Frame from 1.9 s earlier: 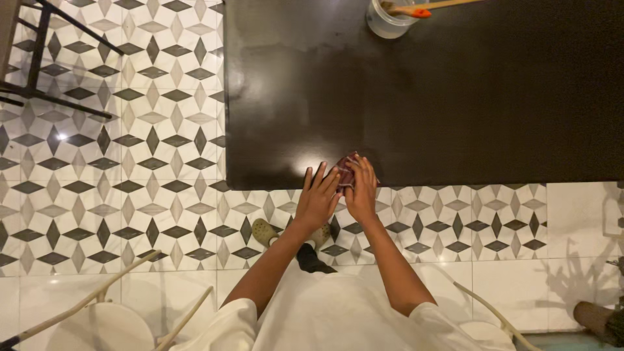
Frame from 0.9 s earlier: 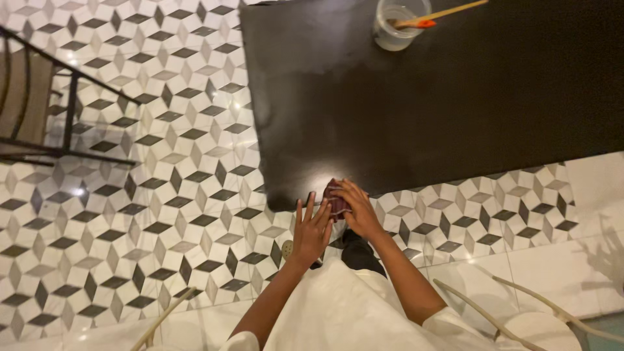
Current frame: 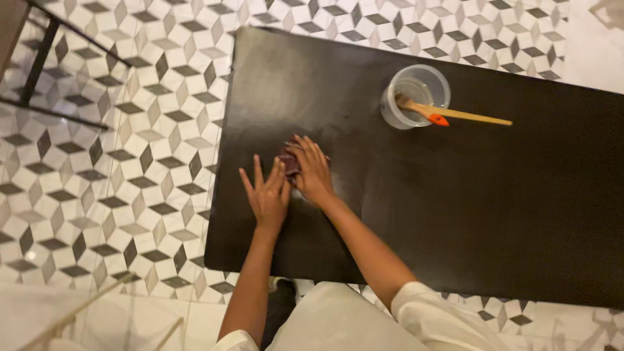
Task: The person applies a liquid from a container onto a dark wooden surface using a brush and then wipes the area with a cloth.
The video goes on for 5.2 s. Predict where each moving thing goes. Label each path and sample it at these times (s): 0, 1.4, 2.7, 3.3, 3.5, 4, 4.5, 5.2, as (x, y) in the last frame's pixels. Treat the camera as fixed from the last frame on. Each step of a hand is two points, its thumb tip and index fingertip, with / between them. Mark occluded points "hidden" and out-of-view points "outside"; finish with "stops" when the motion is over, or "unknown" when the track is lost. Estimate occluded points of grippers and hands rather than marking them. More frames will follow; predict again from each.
maroon checked cloth: (292, 164) (354, 200) (343, 157) (338, 216) (344, 189) (274, 120) (313, 121) (354, 194)
left hand: (287, 180)/(282, 163) (349, 214)/(352, 191) (334, 173)/(336, 149) (331, 229)/(334, 206) (335, 204)/(339, 180) (270, 138)/(263, 114) (309, 137)/(304, 113) (350, 213)/(347, 186)
right hand: (292, 175)/(290, 148) (351, 217)/(355, 189) (340, 174)/(343, 148) (341, 230)/(340, 202) (345, 202)/(346, 176) (276, 134)/(272, 106) (317, 135)/(309, 109) (358, 212)/(354, 182)

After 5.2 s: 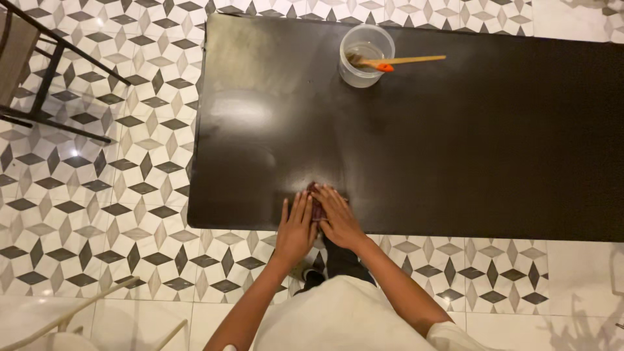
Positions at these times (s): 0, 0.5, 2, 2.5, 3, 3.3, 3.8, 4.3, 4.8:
maroon checked cloth: (317, 203) (348, 188) (413, 202) (439, 182) (457, 171) (456, 165) (458, 143) (463, 128) (465, 126)
clear plastic container: (367, 56) (367, 56) (427, 108) (448, 96) (463, 88) (468, 83) (473, 75) (483, 68) (484, 72)
long wooden-handled brush: (401, 60) (401, 60) (465, 118) (491, 103) (509, 89) (515, 84) (521, 76) (535, 68) (540, 63)
short orange-tipped brush: (371, 64) (371, 64) (434, 120) (457, 106) (472, 96) (477, 92) (481, 84) (488, 77) (490, 81)
left hand: (315, 223)/(309, 195) (335, 203)/(331, 182) (391, 216)/(393, 194) (420, 192)/(420, 175) (436, 184)/(437, 165) (434, 178)/(436, 158) (433, 157)/(441, 135) (439, 140)/(450, 118) (470, 151)/(467, 121)
right hand: (323, 220)/(316, 191) (373, 127)/(382, 114) (428, 113)/(418, 116) (446, 107)/(439, 108) (458, 100)/(450, 104) (463, 95)/(454, 101) (468, 89)/(459, 95) (477, 83)/(466, 88) (503, 72)/(502, 65)

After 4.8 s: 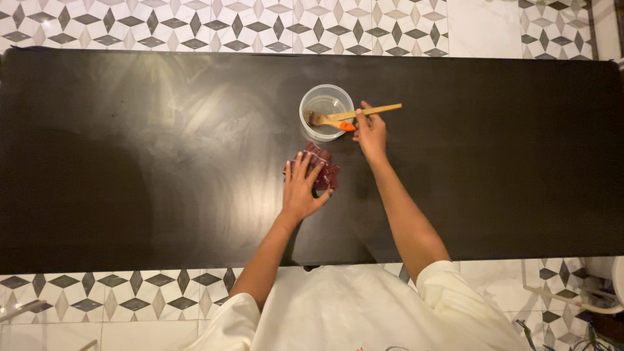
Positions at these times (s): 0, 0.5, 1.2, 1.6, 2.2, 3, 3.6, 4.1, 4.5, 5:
maroon checked cloth: (316, 168) (318, 168) (316, 170) (315, 168) (308, 166) (286, 184) (284, 174) stops
long wooden-handled brush: (359, 113) (359, 114) (354, 114) (375, 110) (418, 140) (358, 178) (340, 174) (340, 179) (344, 213) (349, 252)
left hand: (327, 191)/(320, 162) (321, 182)/(326, 162) (315, 183)/(325, 166) (313, 185)/(324, 167) (311, 183)/(315, 162) (291, 198)/(296, 178) (304, 204)/(296, 178) (304, 207)/(298, 185) (304, 212)/(300, 190) (306, 228)/(303, 210)
right hand: (358, 112)/(362, 103) (358, 114)/(357, 107) (355, 116)/(355, 108) (377, 111)/(376, 104) (432, 144)/(427, 138) (359, 182)/(355, 173) (342, 181)/(337, 170) (340, 186)/(336, 176) (344, 219)/(340, 210) (349, 259)/(344, 250)

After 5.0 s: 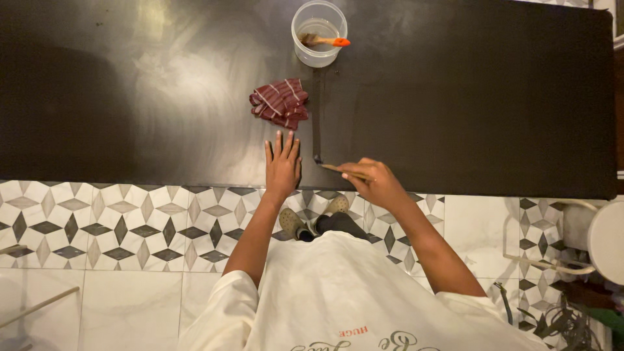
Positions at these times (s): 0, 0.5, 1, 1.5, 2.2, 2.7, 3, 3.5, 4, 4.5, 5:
long wooden-handled brush: (344, 171) (350, 190) (353, 144) (347, 86) (343, 135) (347, 176) (360, 142) (349, 75) (339, 76) (340, 168) (350, 168)
left hand: (299, 159)/(297, 140) (299, 159)/(298, 141) (301, 141)/(298, 125) (296, 124)/(295, 102) (298, 142)/(296, 120) (301, 154)/(299, 135) (302, 147)/(300, 127) (299, 115)/(291, 91) (294, 117)/(289, 94) (294, 121)/(288, 95) (295, 125)/(290, 97)
right hand: (344, 178)/(340, 168) (350, 195)/(345, 187) (354, 148)/(350, 140) (347, 91)/(344, 82) (346, 143)/(340, 133) (355, 184)/(349, 173) (364, 145)/(360, 137) (352, 78)/(349, 70) (341, 82)/(335, 73) (345, 176)/(338, 164) (354, 173)/(349, 164)

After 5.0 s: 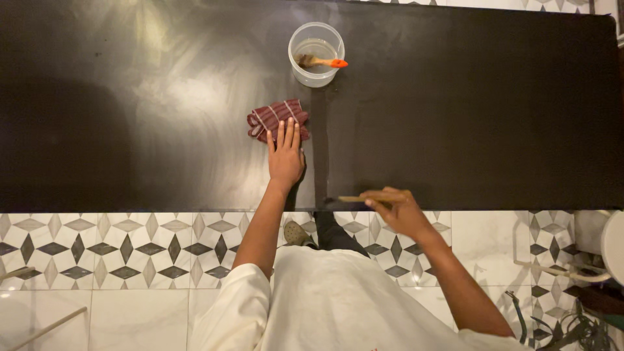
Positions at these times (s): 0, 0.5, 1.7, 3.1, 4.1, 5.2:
long wooden-handled brush: (363, 199) (357, 110) (348, 205) (350, 127) (379, 115) (368, 166)
left hand: (302, 151)/(296, 124) (296, 150)/(290, 123) (297, 177)/(292, 156) (293, 171)/(288, 151) (300, 158)/(293, 139) (301, 127)/(288, 111)
right hand: (366, 204)/(361, 195) (360, 113)/(356, 105) (357, 214)/(350, 203) (356, 133)/(351, 124) (382, 117)/(378, 108) (372, 173)/(365, 164)

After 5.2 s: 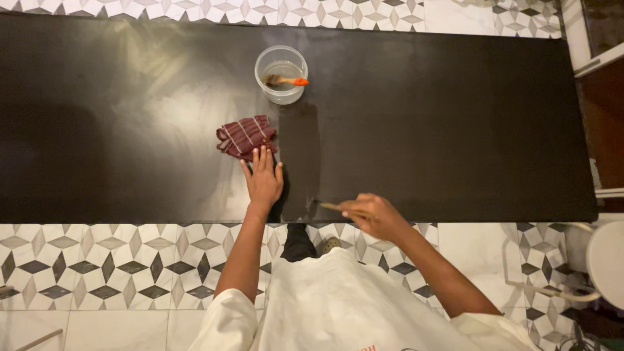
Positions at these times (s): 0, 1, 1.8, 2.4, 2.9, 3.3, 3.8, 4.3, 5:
long wooden-handled brush: (341, 209) (349, 116) (345, 217) (349, 162) (338, 133) (338, 191) (357, 191) (348, 129) (346, 178)
left hand: (279, 165)/(267, 150) (281, 171)/(269, 155) (294, 186)/(282, 167) (301, 193)/(292, 172) (299, 189)/(289, 169) (300, 190)/(291, 169) (301, 192)/(292, 171) (301, 187)/(292, 167) (302, 186)/(294, 165)
right hand: (345, 216)/(338, 207) (350, 120)/(347, 112) (349, 223)/(343, 214) (352, 166)/(349, 158) (341, 138)/(336, 129) (345, 198)/(338, 189) (362, 196)/(357, 187) (349, 132)/(346, 125) (351, 185)/(345, 176)

